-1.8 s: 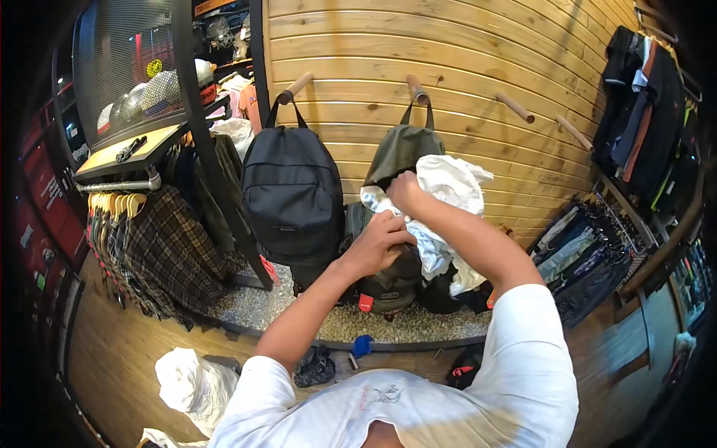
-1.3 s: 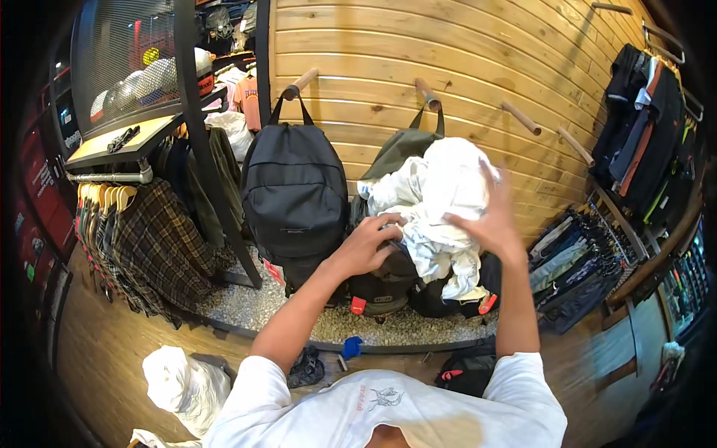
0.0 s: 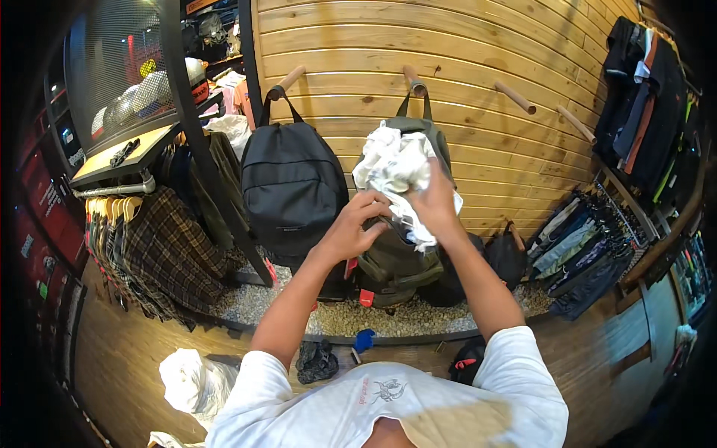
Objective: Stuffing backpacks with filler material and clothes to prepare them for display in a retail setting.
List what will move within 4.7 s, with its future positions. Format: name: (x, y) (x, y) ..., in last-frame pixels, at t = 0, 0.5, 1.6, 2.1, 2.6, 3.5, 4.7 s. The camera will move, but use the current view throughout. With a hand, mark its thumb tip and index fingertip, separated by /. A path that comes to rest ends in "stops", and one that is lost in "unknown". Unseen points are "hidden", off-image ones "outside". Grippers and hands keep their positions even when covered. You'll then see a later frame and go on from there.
olive green backpack: (401, 213) (392, 207) (396, 214) (406, 205) (398, 195) (410, 174) (407, 170)
crumpled white filler paper: (400, 177) (401, 178) (405, 177) (418, 188) (407, 165) (430, 147) (408, 132)
left hand: (384, 225)/(384, 213) (372, 202)/(366, 191) (396, 212)/(403, 166) (410, 231)/(412, 200) (406, 199)/(403, 178) (425, 157)/(430, 146) (403, 142)/(387, 141)
right hand: (416, 191)/(426, 165) (428, 229)/(426, 189) (412, 239)/(420, 221) (447, 221)/(448, 205) (427, 146)/(428, 132) (419, 188)/(434, 165) (418, 150)/(439, 127)

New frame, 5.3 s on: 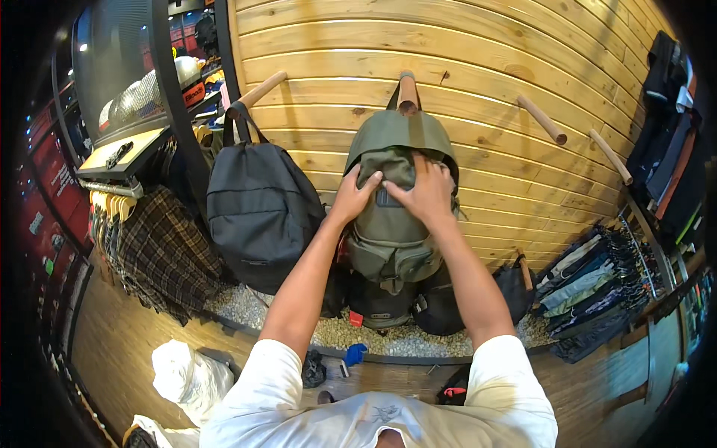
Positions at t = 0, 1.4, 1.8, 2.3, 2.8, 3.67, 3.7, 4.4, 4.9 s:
olive green backpack: (398, 199) (391, 204) (381, 201) (388, 201) (395, 198) (397, 199) (397, 199) (401, 203) (395, 193)
left hand: (378, 174)/(372, 165) (362, 138)/(363, 156) (377, 126)/(370, 147) (364, 140)/(360, 152) (361, 163)/(355, 157) (350, 162)/(343, 161) (350, 162)/(343, 162) (380, 229)/(342, 185) (365, 202)/(344, 178)
right hand: (389, 186)/(414, 153) (401, 183)/(429, 149) (391, 179)/(419, 152) (366, 157)/(374, 149) (395, 148)/(404, 150) (459, 188)/(458, 195) (458, 191)/(457, 198) (419, 234)/(454, 207) (393, 212)/(443, 192)

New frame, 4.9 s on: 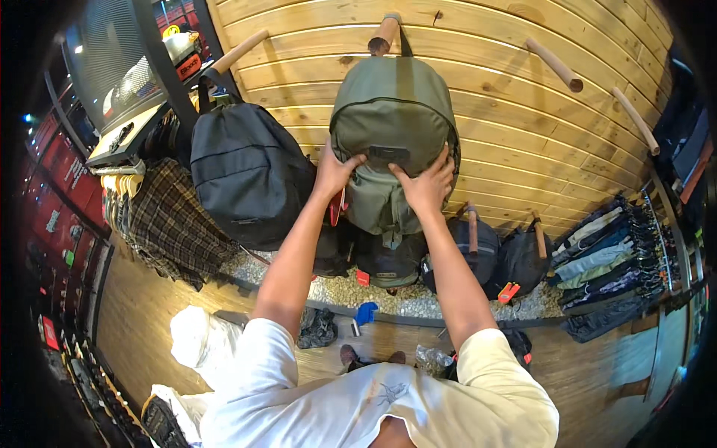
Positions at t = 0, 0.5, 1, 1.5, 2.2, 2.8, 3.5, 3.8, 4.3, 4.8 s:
olive green backpack: (392, 146) (394, 145) (390, 149) (395, 151) (398, 152) (403, 147) (389, 157) (393, 154) (387, 154) (400, 193)
left hand: (361, 157)/(338, 132) (382, 200)/(380, 175) (360, 227)/(357, 225) (369, 239)/(368, 245) (384, 240)/(381, 244) (377, 236)/(375, 242) (324, 100)/(334, 89) (346, 122)/(339, 109) (344, 153)/(322, 140) (355, 252)/(326, 183)
right hand: (391, 166)/(447, 145) (396, 191)/(403, 160) (417, 216)/(440, 196) (452, 217)/(449, 209) (360, 185)/(346, 161) (424, 105)/(426, 85) (445, 108)/(447, 94) (462, 131)/(461, 124) (419, 183)/(451, 146) (437, 228)/(458, 193)

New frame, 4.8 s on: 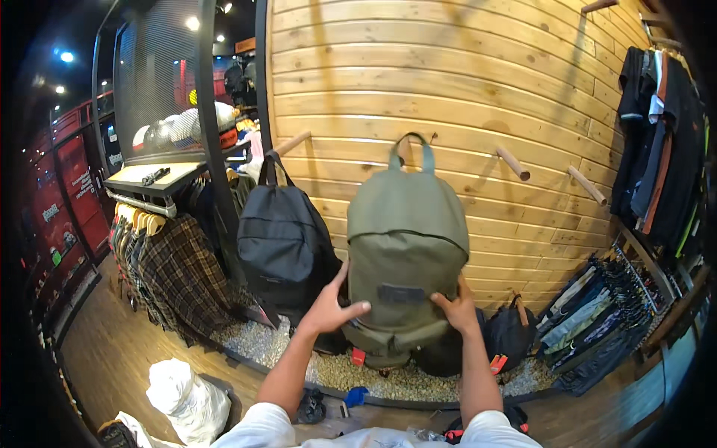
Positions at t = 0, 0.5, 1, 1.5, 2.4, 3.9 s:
olive green backpack: (406, 263) (390, 143) (407, 16) (405, 12) (394, 45) (394, 45)
large black backpack: (282, 249) (282, 249) (282, 249) (282, 249) (282, 249) (265, 33)
left hand: (370, 306)/(350, 257) (320, 222)/(315, 122) (361, 23)/outside (360, 10)/outside (308, 144)/(292, 114) (222, 78)/(222, 56)
right hand: (431, 295)/(446, 270) (470, 182)/(481, 164) (455, 4)/(461, 12) outside/(448, 10) (414, 156)/(455, 131) (272, 22)/(314, 23)

